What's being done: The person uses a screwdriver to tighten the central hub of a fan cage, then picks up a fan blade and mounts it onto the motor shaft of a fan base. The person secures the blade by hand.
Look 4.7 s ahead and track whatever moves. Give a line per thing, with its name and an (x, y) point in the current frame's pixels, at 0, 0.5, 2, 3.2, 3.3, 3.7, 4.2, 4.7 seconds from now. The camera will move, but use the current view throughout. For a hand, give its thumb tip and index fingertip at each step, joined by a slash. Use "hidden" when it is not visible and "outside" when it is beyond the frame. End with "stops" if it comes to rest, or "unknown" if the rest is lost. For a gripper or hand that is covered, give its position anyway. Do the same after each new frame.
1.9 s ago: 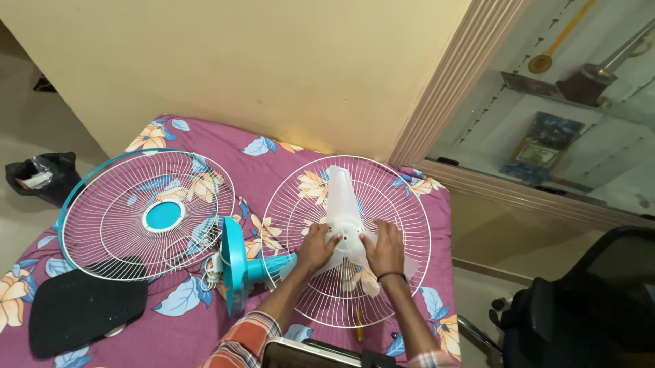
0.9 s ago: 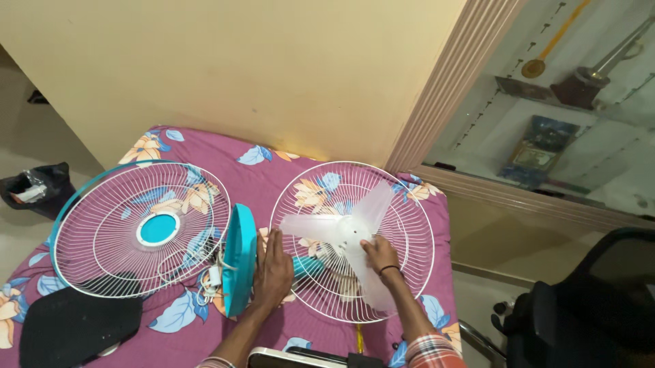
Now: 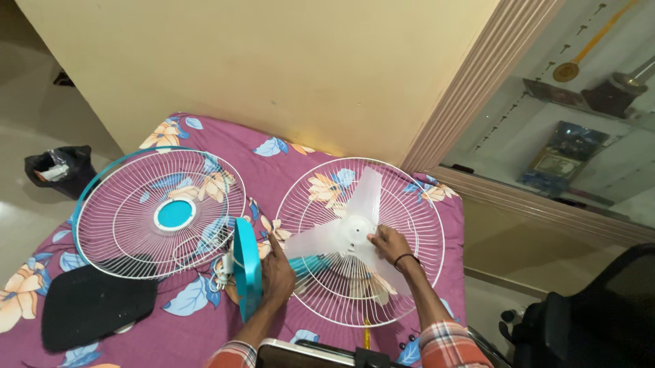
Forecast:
translucent white three-blade fan propeller: (355, 233) (351, 235) (359, 239) (362, 257) (364, 263) (364, 270) (362, 270) (369, 276)
teal fan body with white rear cage: (301, 266) (298, 269) (288, 273) (293, 286) (287, 286) (295, 291) (296, 282) (298, 287)
left hand: (284, 268)/(266, 234) (280, 265)/(264, 233) (351, 246)/(354, 236) (348, 272)/(346, 251) (343, 274)/(340, 253) (278, 290)/(269, 268) (262, 319)/(234, 282) (209, 335)/(202, 313)
right hand: (368, 236)/(378, 243) (360, 243)/(371, 243) (426, 245)/(440, 246) (405, 281)/(435, 262) (386, 280)/(411, 258) (336, 293)/(350, 265) (340, 289)/(356, 265) (271, 310)/(290, 285)

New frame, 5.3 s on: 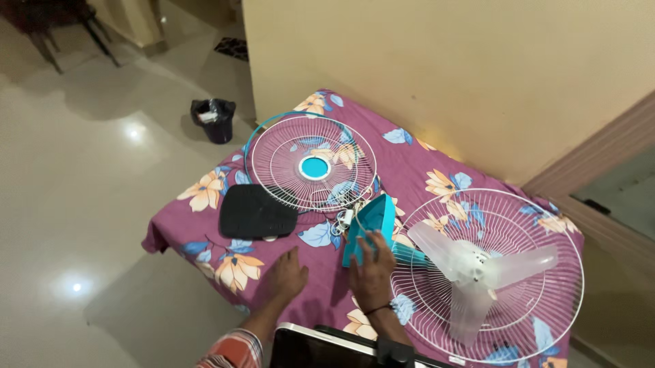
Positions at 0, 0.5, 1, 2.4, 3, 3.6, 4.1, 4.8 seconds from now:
round white blade cap: (270, 238) (270, 238) (277, 224) (350, 216) (430, 266) (443, 299) (470, 319) (474, 320)
left hand: (304, 268)/(294, 247) (288, 263)/(281, 245) (284, 249)/(289, 229) (349, 215)/(338, 211) (431, 255)/(411, 242) (435, 278)/(424, 275) (463, 299)/(449, 285) (442, 270)/(441, 251)
right hand: (353, 256)/(360, 239) (318, 266)/(315, 250) (308, 255)/(309, 243) (356, 254)/(356, 241) (470, 319)/(469, 308) (447, 314)/(449, 298) (452, 311)/(451, 304) (465, 319)/(466, 310)

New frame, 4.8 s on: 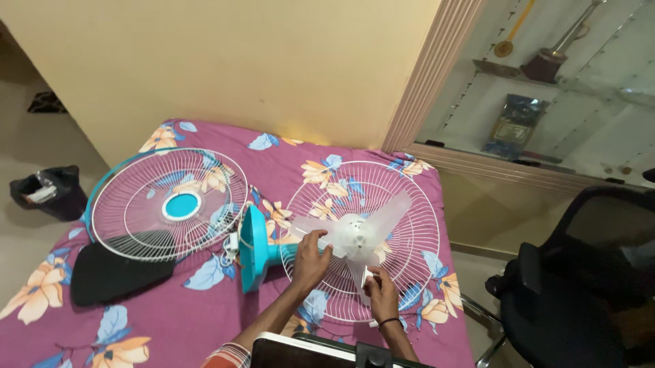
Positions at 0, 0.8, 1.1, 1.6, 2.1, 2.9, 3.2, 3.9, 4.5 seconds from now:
translucent white three-blade fan propeller: (357, 239) (354, 240) (354, 239) (361, 241) (357, 237) (354, 232) (354, 230) (353, 233) (350, 214)
round white blade cap: (367, 276) (348, 267) (365, 260) (384, 268) (392, 272) hidden hidden hidden hidden
left hand: (330, 247)/(323, 232) (307, 231)/(304, 217) (305, 236)/(303, 220) (359, 245)/(361, 216) (355, 254)/(358, 212) (354, 245)/(355, 200) (354, 242)/(351, 198) (353, 246)/(339, 204) (271, 228)/(237, 213)
right hand: (369, 277)/(368, 269) (350, 269)/(351, 263) (371, 262)/(367, 254) (390, 271)/(386, 262) (402, 266)/(394, 265) (397, 257)/(394, 258) (428, 257)/(440, 256) (418, 275)/(414, 281) (411, 260)/(411, 269)

